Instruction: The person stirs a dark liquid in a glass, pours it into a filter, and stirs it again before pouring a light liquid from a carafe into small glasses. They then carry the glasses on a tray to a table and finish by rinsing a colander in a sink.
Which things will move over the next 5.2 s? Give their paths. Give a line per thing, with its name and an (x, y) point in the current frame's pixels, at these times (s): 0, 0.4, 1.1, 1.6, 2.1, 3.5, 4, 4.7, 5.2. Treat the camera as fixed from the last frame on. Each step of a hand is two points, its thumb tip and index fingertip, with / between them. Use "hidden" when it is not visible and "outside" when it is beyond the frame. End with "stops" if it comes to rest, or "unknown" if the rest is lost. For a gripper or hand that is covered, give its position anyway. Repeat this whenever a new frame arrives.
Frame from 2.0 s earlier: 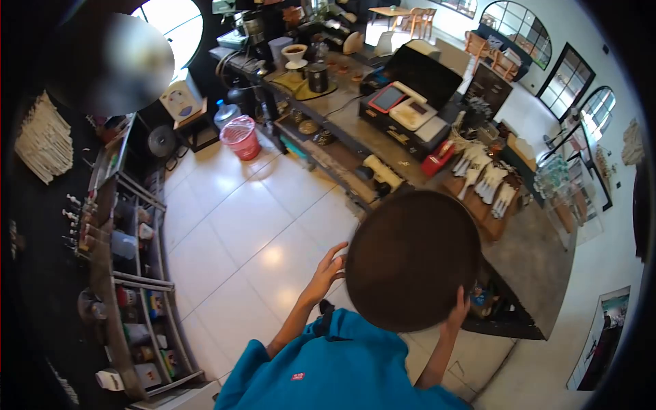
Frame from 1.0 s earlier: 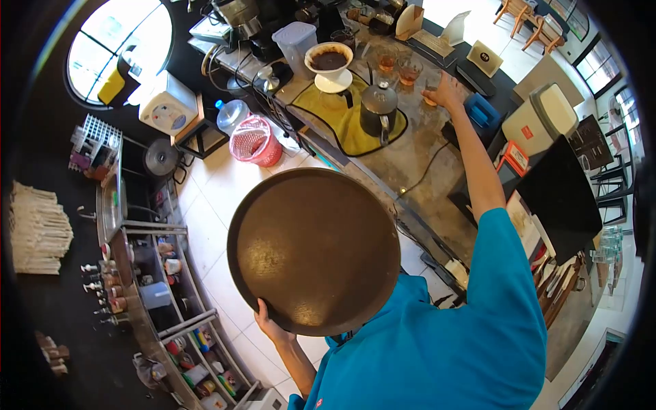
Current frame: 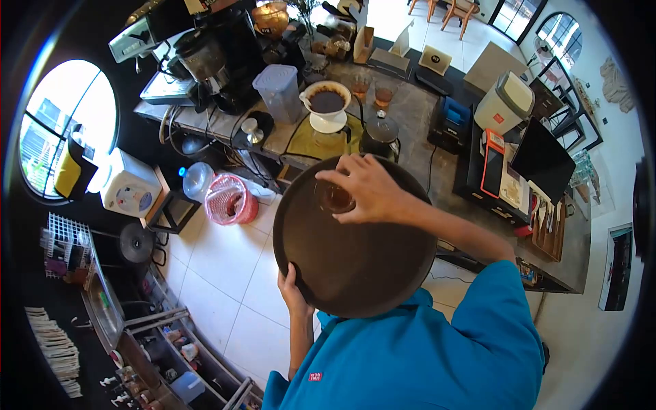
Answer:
round dark brown serving tray: (355, 238) (340, 239) (329, 228) (315, 226) (317, 232) (322, 224) (352, 246) (494, 333) (539, 353)
small glass of amber liquid: (336, 195) (314, 207) (290, 208) (279, 195) (283, 201) (295, 183) (331, 198) (501, 294) (551, 334)
small glass of amber liquid: (383, 94) (383, 94) (390, 94) (366, 128) (337, 195) (354, 178) (394, 209) (509, 329) (539, 365)
small glass of amber liquid: (360, 86) (360, 86) (360, 86) (360, 86) (360, 86) (358, 138) (352, 269) (468, 343) (527, 351)
left hand: (289, 264)/(292, 253) (284, 277)/(286, 268) (284, 279)/(285, 271) (267, 270)/(269, 263) (267, 278)/(269, 269) (274, 267)/(276, 257) (291, 279)/(295, 267) (457, 327)/(455, 315) (541, 330)/(541, 324)
right hand: (339, 214)/(324, 175) (351, 139)/(351, 103) (385, 98)/(394, 78) (367, 145)/(362, 97) (349, 219)/(324, 173) (363, 157)/(336, 110) (356, 295)/(342, 254) (522, 347)/(519, 333) (536, 381)/(536, 374)

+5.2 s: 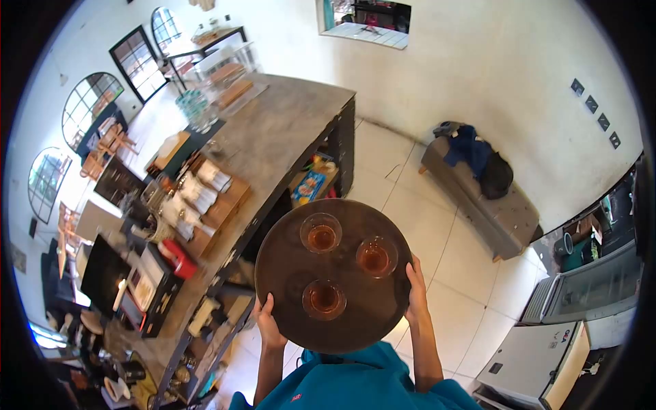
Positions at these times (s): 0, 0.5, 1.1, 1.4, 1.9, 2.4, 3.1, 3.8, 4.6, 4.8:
round dark brown serving tray: (334, 276) (410, 137) (399, 71) (363, 49) (310, 38) (261, 42) (195, 58) (167, 65) (174, 54) (178, 53)
small glass of amber liquid: (321, 234) (411, 114) (392, 60) (352, 43) (298, 32) (247, 42) (184, 59) (159, 63) (176, 49) (181, 48)
small glass of amber liquid: (376, 257) (444, 142) (419, 69) (377, 46) (318, 36) (263, 43) (199, 58) (170, 65) (182, 51) (186, 51)
small glass of amber liquid: (324, 299) (406, 151) (402, 79) (368, 55) (313, 36) (264, 40) (195, 56) (163, 62) (170, 55) (174, 53)
left hand: (271, 294)/(273, 280) (363, 136)/(363, 132) (372, 74)/(368, 76) (345, 58)/(339, 61) (297, 42)/(292, 46) (256, 50)/(252, 53) (186, 66)/(184, 69) (156, 72)/(154, 75) (165, 59)/(166, 59) (170, 57)/(170, 57)
right hand: (409, 262)/(404, 250) (464, 141)/(461, 142) (431, 65)/(429, 68) (384, 39)/(383, 40) unknown

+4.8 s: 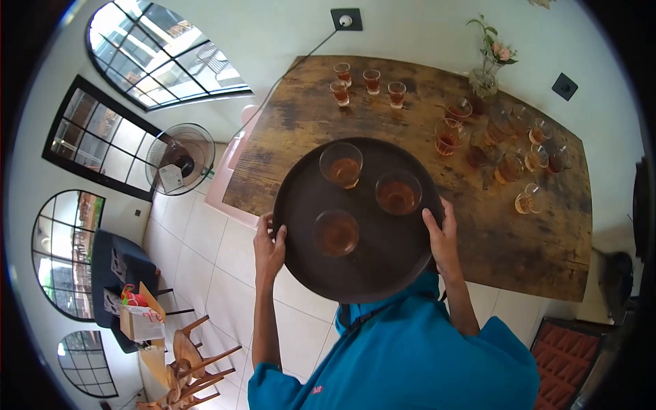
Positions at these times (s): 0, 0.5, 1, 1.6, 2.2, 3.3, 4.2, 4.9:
round dark brown serving tray: (358, 220) (309, 180) (296, 173) (296, 173) (296, 173) (283, 242) (575, 370) (616, 312)
small glass of amber liquid: (341, 166) (308, 138) (301, 131) (301, 131) (298, 130) (342, 137) hidden hidden
small glass of amber liquid: (398, 194) (346, 184) (342, 168) (393, 114) (388, 120) (388, 120) hidden hidden
small glass of amber liquid: (336, 234) (277, 184) (270, 179) (279, 92) (309, 93) (305, 109) hidden hidden
left hand: (282, 229)/(275, 218) (252, 172)/(251, 159) (274, 207)/(276, 154) (280, 105)/(270, 67) (303, 107)/(293, 82) (215, 192)/(212, 192) (584, 346)/(594, 321) (621, 283)/(619, 277)
right hand: (426, 209)/(431, 194) (359, 201)/(391, 182) (314, 167)/(350, 130) (365, 113)/(401, 90) (286, 144)/(305, 107) (330, 209)/(358, 179) (552, 409)/(554, 404) unknown

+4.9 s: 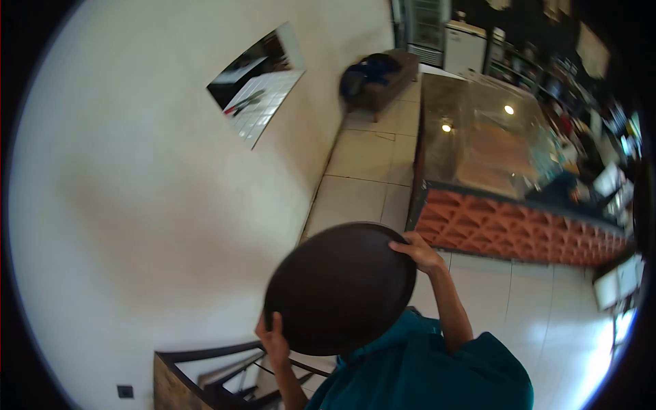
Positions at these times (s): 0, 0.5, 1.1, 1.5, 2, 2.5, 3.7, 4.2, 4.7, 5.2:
round dark brown serving tray: (340, 289) (291, 141) (349, 55) (372, 38) (441, 26) (473, 61) (489, 41) hidden hidden hidden
left hand: (275, 313)/(270, 305) (252, 172)/(250, 174) (333, 41)/(331, 40) (376, 26)/(375, 27) (424, 24)/(426, 27) (490, 79)/(494, 83) (498, 40)/(498, 42) (463, 19)/(465, 22) (444, 15)/(445, 14) (424, 7)/(425, 6)
right hand: (389, 244)/(383, 247) (310, 111)/(307, 115) (375, 51)/(373, 56) (380, 29)/(380, 31) (454, 41)/(456, 45) (453, 83)/(455, 93) (510, 61)/(515, 63) (475, 27)/(476, 27) (452, 14)/(452, 14) (432, 10)/(430, 10)

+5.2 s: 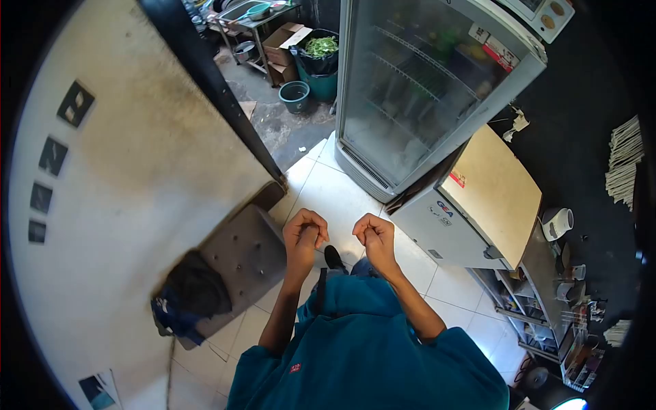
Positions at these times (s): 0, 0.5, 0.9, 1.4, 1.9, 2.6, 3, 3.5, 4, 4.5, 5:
mint green plastic colander: (258, 11) (258, 11) (258, 11) (258, 11) (258, 11) (258, 11) (258, 11) (258, 11) (256, 10) outside (237, 3)
left hand: (315, 226)/(321, 226) (294, 80)/(297, 82) (285, 38)/(287, 39) (249, 22)/(250, 23) (213, 33)/(215, 34) (172, 57)/(174, 60) (163, 67)/(164, 68) (172, 51)/(173, 54) (179, 39)/(180, 41) (184, 34)/(185, 37) (180, 37)/(181, 40)
right hand: (365, 233)/(353, 234) (322, 84)/(320, 90) (292, 35)/(294, 48) (252, 24)/(255, 24) (215, 31)/(217, 35) (180, 50)/(181, 53) (221, 37)/(222, 39) (241, 19)/(245, 26) (241, 19)/(243, 23) outside (239, 6)/(245, 7)

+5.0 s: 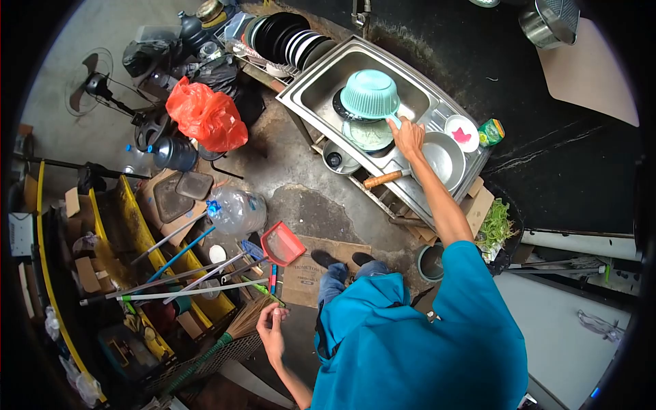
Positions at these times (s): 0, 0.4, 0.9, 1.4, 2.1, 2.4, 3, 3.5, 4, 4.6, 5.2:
mint green plastic colander: (370, 95) (372, 100) (403, 39) (369, 93) (380, 43) (384, 41) (365, 30) (370, 34) (365, 30) (384, 60) (378, 44)
metal faucet handle: hidden (358, 20) (358, 20) (358, 20) (358, 19) (357, 20) (354, 31) (357, 33) (357, 34) (359, 29) (365, 25)
left hand: (277, 308)/(279, 303) (247, 264)/(250, 260) (280, 187)/(283, 185) (309, 100)/(312, 104) (360, 17)/(360, 17) (364, 18)/(362, 19) (359, 32)/(357, 32) (362, 32)/(359, 38) (361, 36)/(357, 42) (362, 29)/(356, 38) (369, 28)/(360, 27)
right hand: (387, 121)/(400, 125) (388, 117)/(399, 127) (423, 87)/(401, 106) (381, 115)/(380, 123) (378, 72)/(383, 87) (372, 63)/(379, 77) (362, 53)/(358, 65) (361, 58)/(357, 72) (361, 55)/(353, 64) (371, 82)/(377, 88) (372, 69)/(365, 79)

